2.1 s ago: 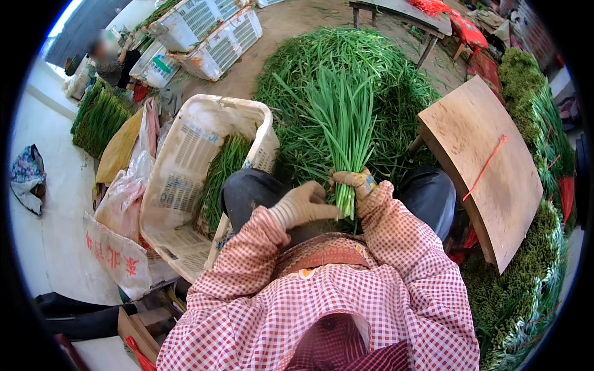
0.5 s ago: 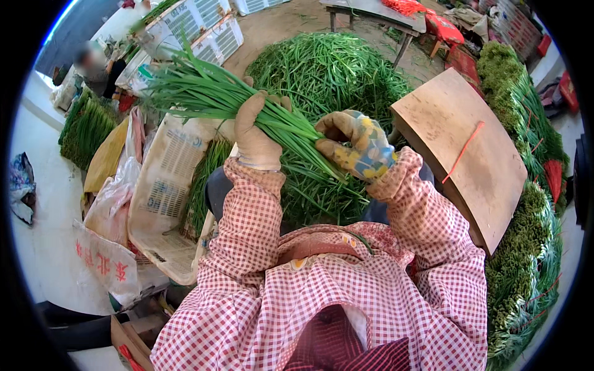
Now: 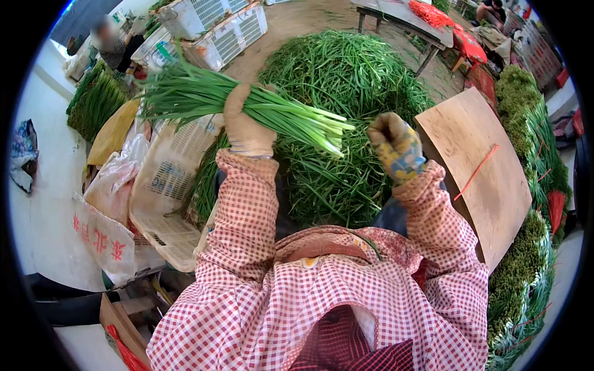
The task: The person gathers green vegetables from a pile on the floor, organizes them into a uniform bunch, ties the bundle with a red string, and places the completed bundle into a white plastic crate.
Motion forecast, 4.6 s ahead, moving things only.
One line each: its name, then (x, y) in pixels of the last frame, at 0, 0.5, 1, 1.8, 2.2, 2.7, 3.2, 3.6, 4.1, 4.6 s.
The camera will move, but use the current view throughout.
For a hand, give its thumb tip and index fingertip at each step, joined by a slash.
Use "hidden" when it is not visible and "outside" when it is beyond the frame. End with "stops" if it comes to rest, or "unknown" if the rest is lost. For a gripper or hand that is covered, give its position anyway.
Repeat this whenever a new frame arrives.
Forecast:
slim bunch of green chives: (243, 104) (232, 108) (223, 111) (188, 135) (192, 137) (205, 131) (225, 128) (268, 121) (251, 92) (274, 135)
left hand: (250, 88)/(254, 86) (235, 92)/(241, 88) (228, 95)/(223, 80) (213, 126)/(202, 109) (201, 122)/(193, 106) (213, 123)/(216, 104) (245, 132)/(238, 98) (282, 130)/(289, 112) (310, 133)/(325, 119) (305, 141)/(313, 128)
right hand: (374, 134)/(375, 129) (331, 151)/(342, 142) (343, 153)/(351, 156) (333, 174)/(341, 176) (384, 127)/(368, 110) (327, 121)/(313, 106) (354, 140)/(356, 116) (311, 188)/(321, 142) (308, 129)/(308, 98) (360, 182)/(332, 142)

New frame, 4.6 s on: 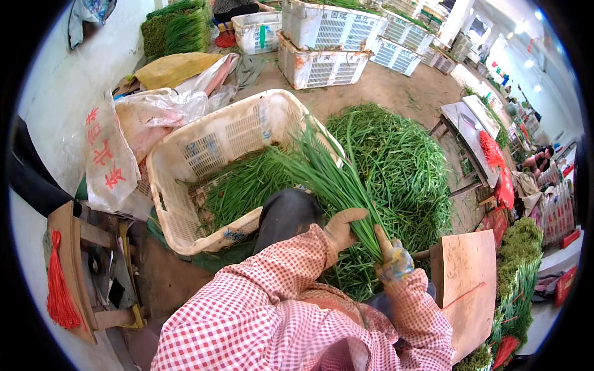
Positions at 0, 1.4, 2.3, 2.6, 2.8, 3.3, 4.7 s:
slim bunch of green chives: (339, 190) (408, 289) (460, 183) (484, 169) (490, 193) (471, 271) (480, 290)
left hand: (362, 212)/(371, 204) (386, 300)/(425, 277) (331, 269)/(337, 263) (336, 272)/(341, 259) (328, 269)/(334, 254) (381, 252)/(386, 247) (414, 323)/(438, 311)
right hand: (381, 265)/(381, 225) (437, 313)/(428, 282) (488, 185)/(497, 182) (501, 187)/(513, 182) (504, 228)/(517, 222) (451, 323)/(465, 316) (445, 322)/(464, 316)

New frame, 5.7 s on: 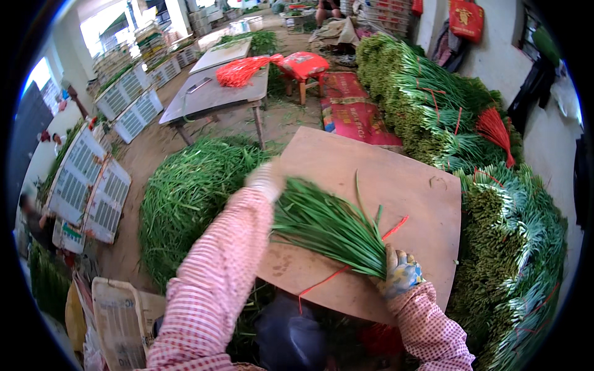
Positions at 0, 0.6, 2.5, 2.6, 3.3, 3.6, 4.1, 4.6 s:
slim bunch of green chives: (332, 227) (347, 197) (221, 229) stops
thick bunch of green chives: (142, 337) (142, 337) (169, 325) (167, 325) (155, 336) (154, 335) (151, 341) (151, 343)
left hand: (277, 174)/(278, 169) outside (169, 324)/(158, 319) (168, 324)/(157, 320) (168, 340)/(159, 326) (171, 339)/(152, 329) (154, 326)/(142, 319) (154, 316)/(146, 317)
right hand: (373, 278)/(389, 245) (401, 243)/(408, 208) (145, 308)/(141, 301) (146, 308)/(140, 301) (135, 292)/(138, 299) (134, 296)/(141, 303) (131, 306)/(139, 307) (140, 323)/(138, 308)

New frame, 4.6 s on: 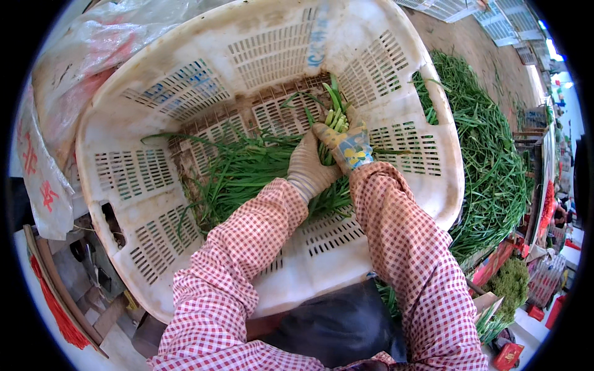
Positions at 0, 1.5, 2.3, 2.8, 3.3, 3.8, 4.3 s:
thick bunch of green chives: (278, 169) (454, 370) (474, 345) (456, 346) (458, 356) (453, 334) (448, 319)
left hand: (350, 164)/(321, 124) (469, 368)/(474, 337) (458, 364)/(477, 333) (438, 362)/(454, 341) outside/(450, 353) (433, 345)/(446, 337) (413, 339)/(434, 326)
right hand: (314, 126)/(335, 104) outside (484, 367)/(488, 345) (452, 366)/(469, 338) (443, 367)/(447, 352) outside (473, 361)/(476, 331)

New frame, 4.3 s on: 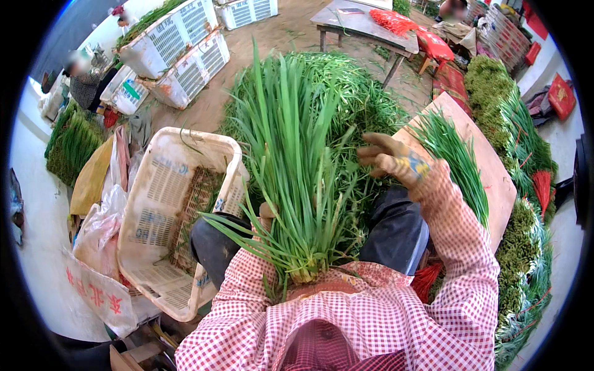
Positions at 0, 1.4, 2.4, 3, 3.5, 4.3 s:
thick bunch of green chives: (292, 176) (280, 128) (251, 134) (222, 91) (282, 71) (286, 71)
handful of leaf scraps: hidden hidden hidden (379, 138) (383, 113) (354, 183)
left hand: (279, 210)/(305, 190) (294, 126)/(323, 120) (226, 71)/(236, 75) (205, 44)/(209, 43) (259, 34)/(254, 25) (220, 38)/(216, 17)
right hand: (377, 153)/(364, 144) (317, 129)/(321, 97) (318, 212)/(310, 184) (379, 159)/(370, 136) (375, 129)/(370, 106) (344, 142)/(338, 113)

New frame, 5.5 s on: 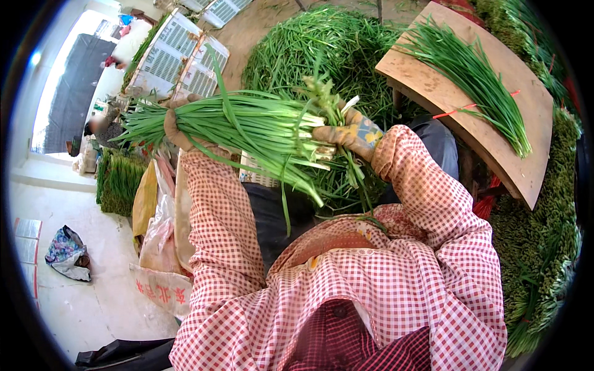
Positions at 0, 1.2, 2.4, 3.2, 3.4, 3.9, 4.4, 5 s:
thick bunch of green chives: (237, 125) (215, 127) (205, 64) (219, 65) (214, 58) (253, 55) (208, 83) (294, 207)
handful of leaf scraps: (329, 107) (351, 91) hidden hidden hidden hidden hidden hidden
left hand: (171, 114)/(173, 103) (169, 108)/(175, 98) (151, 66)/(140, 55) (146, 66)/(150, 59) (138, 68)/(142, 61) (163, 55)/(171, 48) (146, 75)/(155, 68) (234, 242)/(250, 225)
right hand: (319, 129)/(314, 107) (343, 110)/(339, 98) (346, 150)/(350, 108) (361, 142)/(356, 134) (378, 164)/(375, 132) (273, 135)/(269, 112) (277, 176)/(272, 178) (325, 130)/(301, 128)

